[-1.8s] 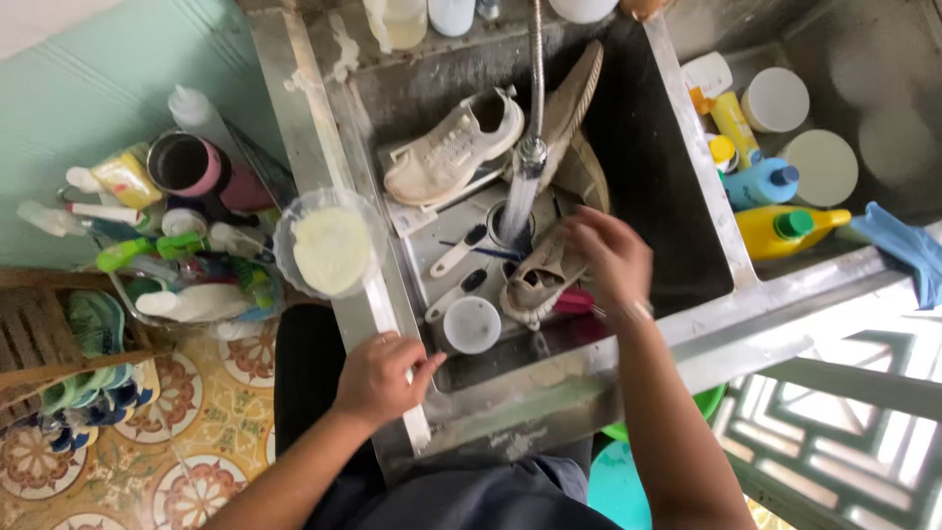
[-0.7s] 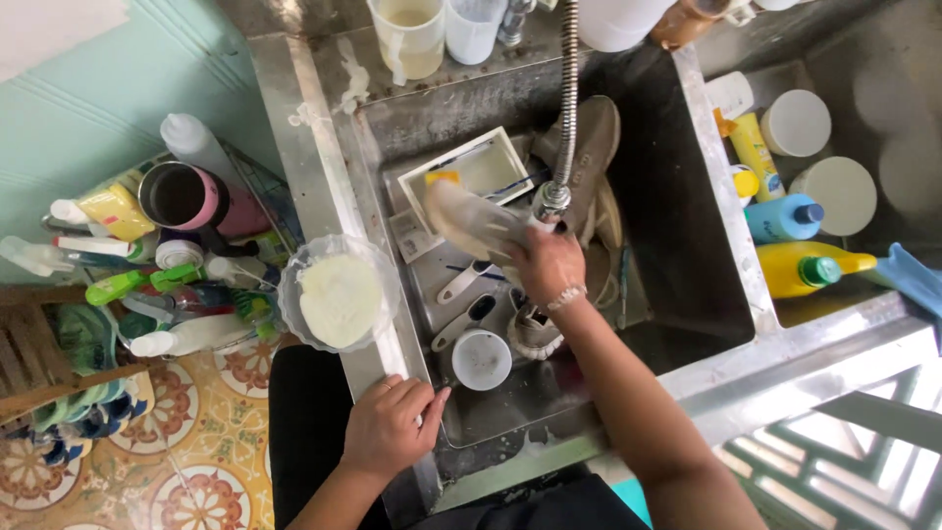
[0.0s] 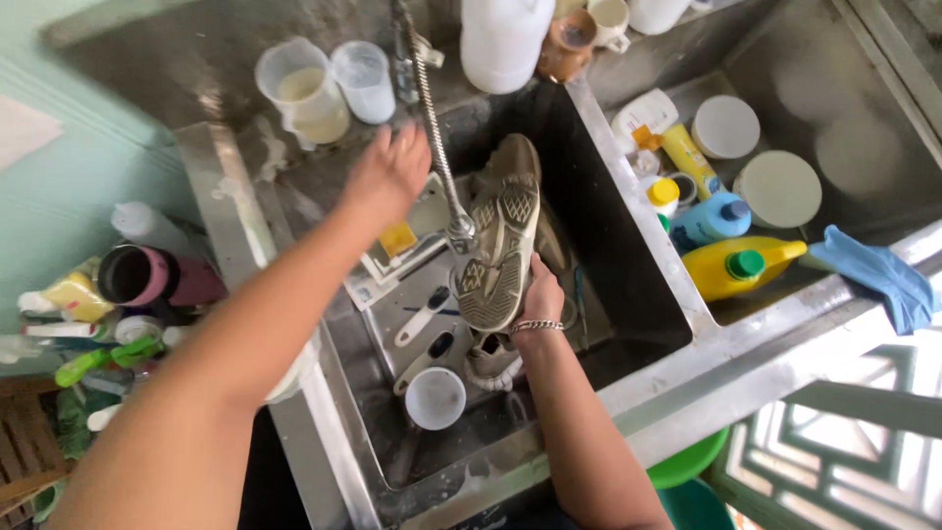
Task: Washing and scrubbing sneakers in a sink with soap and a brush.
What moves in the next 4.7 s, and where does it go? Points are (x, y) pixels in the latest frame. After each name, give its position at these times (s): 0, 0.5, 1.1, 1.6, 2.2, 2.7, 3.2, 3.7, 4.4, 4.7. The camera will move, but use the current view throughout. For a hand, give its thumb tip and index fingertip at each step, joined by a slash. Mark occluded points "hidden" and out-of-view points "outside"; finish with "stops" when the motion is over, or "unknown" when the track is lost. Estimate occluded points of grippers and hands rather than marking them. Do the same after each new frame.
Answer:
white sneaker: (497, 250) (512, 250) (516, 255) (439, 321) stops
large yellow detergent jug: (733, 266) (733, 266) (733, 266) (733, 266) (742, 278) (748, 280) (846, 321) outside outside outside
green screw cap: (745, 264) (745, 264) (745, 264) (745, 264) (752, 272) (752, 291) (865, 346) outside outside outside
metal tap handle: (408, 62) (418, 81) hidden hidden hidden hidden hidden hidden hidden hidden
left hand: (408, 175)/(417, 139) (408, 145)/(437, 89) (381, 199)/(379, 180) (459, 375)/(426, 341) (448, 429)/(415, 374) (409, 475)/(406, 469) (409, 486)/(407, 480) outside outside outside
right hand: (535, 252)/(514, 252) (542, 252)/(512, 244) (543, 264)/(513, 250) (473, 320)/(444, 323) (790, 280)/(791, 249) (805, 284)/(789, 274) outside outside outside outside

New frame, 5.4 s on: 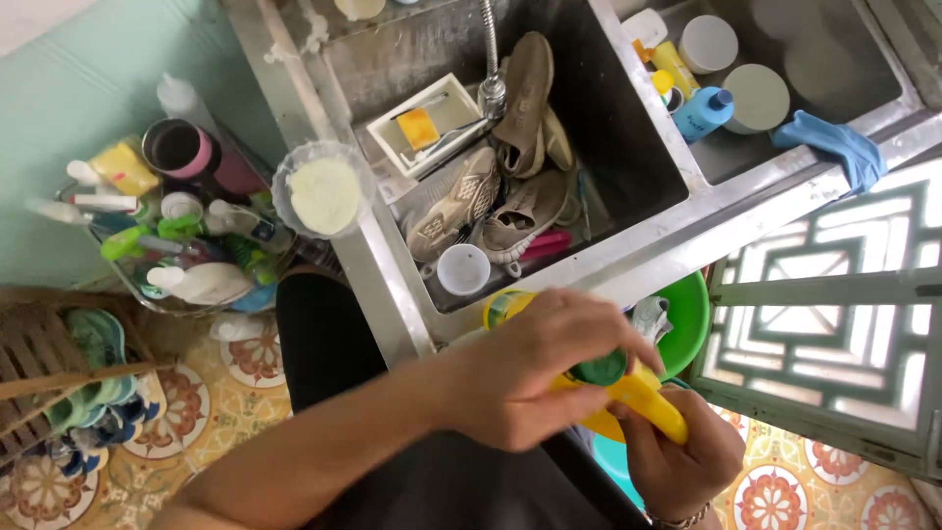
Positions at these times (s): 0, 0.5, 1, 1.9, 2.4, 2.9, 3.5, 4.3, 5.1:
large yellow detergent jug: (589, 375) (567, 354) (586, 351) (592, 349) (576, 353) (587, 363) (609, 362) hidden (574, 318)
green screw cap: (599, 365) (564, 323) (596, 318) (608, 316) (595, 338) (583, 357) (552, 343) (497, 316) (439, 295)
left hand: (617, 407)/(641, 365) (611, 375)/(626, 305) (578, 373)/(608, 326) (572, 364)/(592, 307) (611, 359)/(588, 340) (590, 436)/(562, 347) (628, 386)/(572, 339) (557, 339)/(548, 299) (485, 333)/(468, 299)
right hand: (622, 399)/(650, 393) (613, 388)/(645, 389) (595, 398)/(637, 386) (589, 397)/(632, 386) (602, 409)/(621, 393) (585, 417)/(622, 395) (613, 396)/(638, 382) unknown

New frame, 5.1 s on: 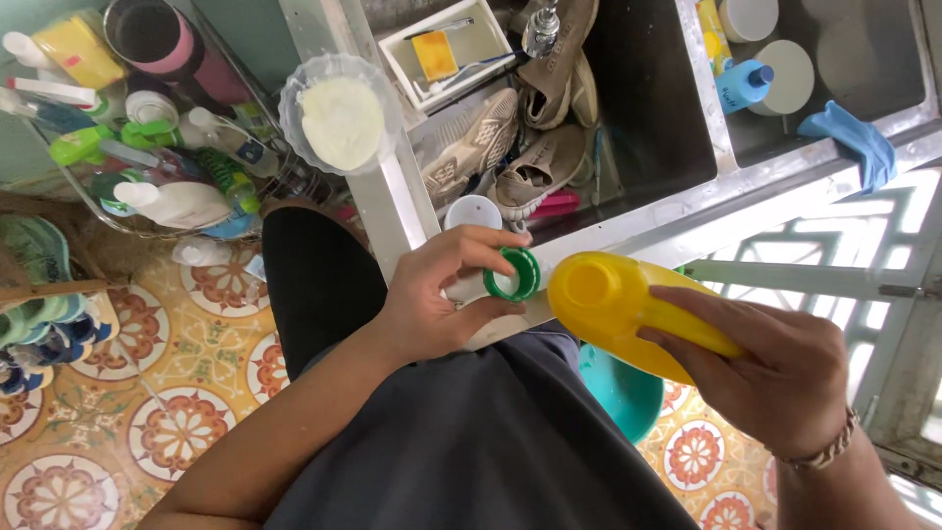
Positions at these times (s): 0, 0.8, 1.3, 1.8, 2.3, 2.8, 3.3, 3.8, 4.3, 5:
large yellow detergent jug: (633, 309) (562, 294) (565, 294) (611, 304) (647, 314) (649, 313) (646, 325) (640, 322) (627, 309) (488, 303)
green screw cap: (511, 274) (474, 266) (477, 263) (505, 256) (486, 234) (488, 211) (402, 162) (353, 103) (444, 189) (408, 255)
left hand: (518, 309)/(507, 270) (474, 288)/(461, 274) (483, 289)/(465, 275) (514, 286)/(487, 261) (475, 231)/(497, 216) (494, 231)/(490, 200) (415, 188)/(392, 146) (329, 127)/(342, 120) (439, 218)/(428, 180) (417, 274)/(394, 247)
right hand: (659, 334)/(678, 281) (574, 312)/(570, 261) (581, 309)/(579, 256) (636, 314)/(649, 264) (681, 314)/(708, 273) (681, 315)/(710, 274) (688, 324)/(715, 279) (673, 323)/(687, 273) (653, 303)/(671, 254) (474, 299)/(478, 258)

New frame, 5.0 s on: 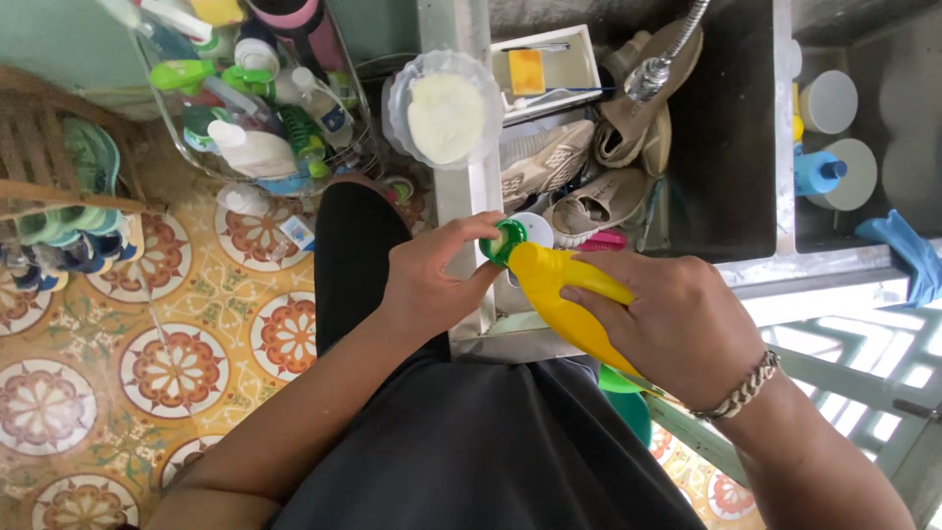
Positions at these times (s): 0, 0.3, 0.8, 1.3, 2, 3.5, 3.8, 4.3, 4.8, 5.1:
large yellow detergent jug: (581, 305) (624, 319) (697, 350) (705, 365) (679, 348) (720, 359) (733, 366) (734, 387) (744, 379) (752, 386)
green screw cap: (503, 241) (536, 251) (636, 265) (467, 96) (446, 88) (790, 314) (775, 328) (800, 387) (760, 337) (797, 388)
left hand: (505, 262)/(495, 231) (538, 273)/(529, 236) (630, 299)/(622, 240) (481, 127)/(455, 83) (444, 105)/(453, 69) (732, 328)/(873, 296) (755, 371)/(814, 306) (811, 446)/(917, 399) (778, 379)/(839, 350) (822, 442)/(892, 399)
right hand: (570, 297)/(580, 260) (627, 318)/(638, 280) (735, 355)/(758, 317) (749, 375)/(783, 336) (738, 364)/(768, 331) (730, 374)/(762, 336) (728, 376)/(761, 342) (722, 410)/(748, 398) (718, 393)/(754, 388) (726, 409)/(753, 410)

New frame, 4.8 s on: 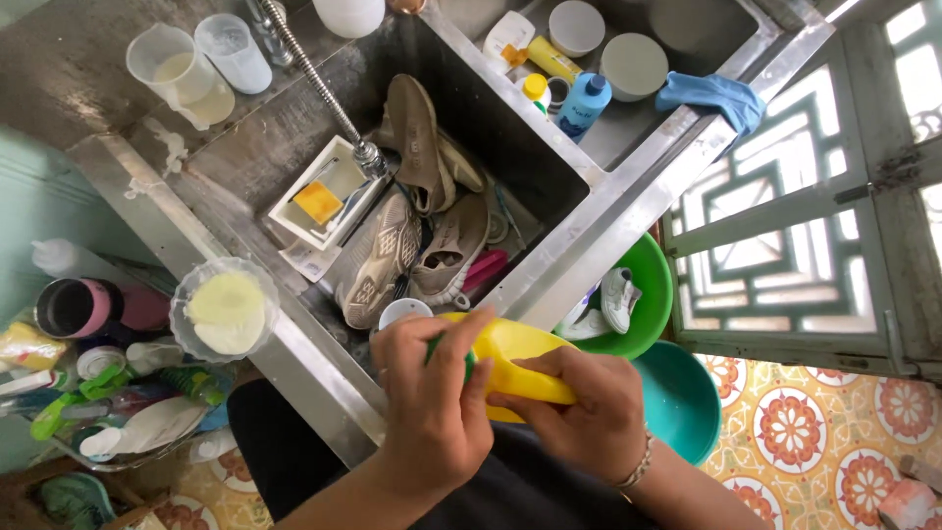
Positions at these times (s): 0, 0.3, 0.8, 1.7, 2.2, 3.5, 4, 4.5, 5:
large yellow detergent jug: (515, 368) (525, 369) (501, 374) (505, 373) (514, 365) (455, 375) (593, 180) (608, 95) (591, 147)
green screw cap: (449, 358) (462, 396) (465, 400) (468, 411) (459, 379) (397, 395) (556, 193) (608, 117) (602, 168)
left hand: (500, 369)/(506, 322) (523, 416)/(529, 350) (493, 448)/(460, 375) (513, 475)/(522, 394) (527, 404)/(479, 372) (435, 467)/(419, 383) (348, 370)/(358, 364) (364, 310)/(367, 332) (367, 300)/(375, 321)
right hand: (505, 395)/(525, 370) (518, 404)/(541, 386) (523, 425)/(554, 397) (522, 416)/(545, 394) (518, 388)/(551, 370) (463, 412)/(503, 386) (620, 211)/(642, 177) (633, 90)/(655, 85) (615, 142)/(622, 145)

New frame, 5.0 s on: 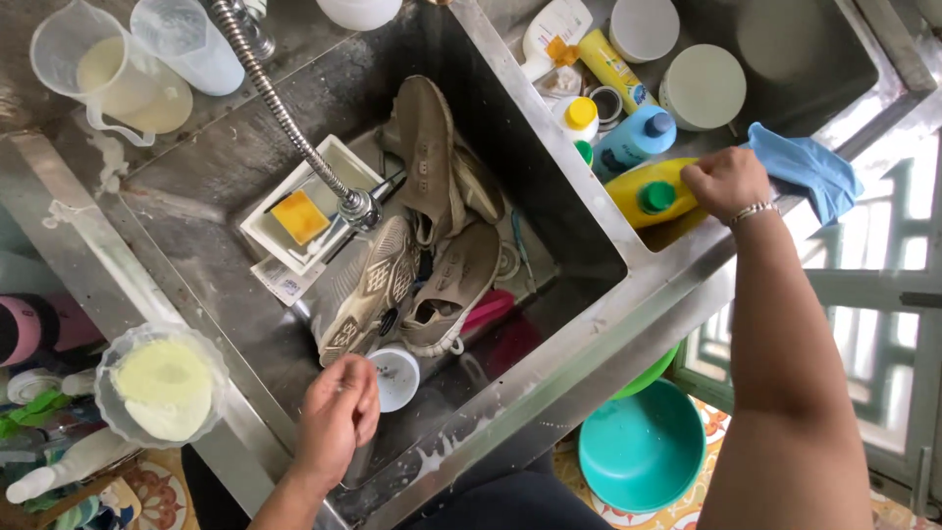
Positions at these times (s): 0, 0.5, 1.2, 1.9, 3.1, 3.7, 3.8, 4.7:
slim yellow dish soap bottle with green flip top: (580, 153) (580, 153) (645, 194) (381, 502) (377, 478) (334, 388) (296, 369) (309, 297)
left hand: (350, 364)/(358, 390) (373, 377)/(370, 409) (406, 394)/(395, 384) (411, 513)/(396, 477) (388, 528)/(372, 480) (227, 463)/(217, 458) (185, 445)/(179, 443) (175, 392)/(178, 372)
right hand: (683, 174)/(690, 175) (605, 169)/(577, 141) (619, 212)/(676, 182) (390, 526)/(392, 491) (417, 424)/(408, 409) (323, 423)/(349, 377) (310, 403)/(332, 351) (266, 312)/(275, 303)

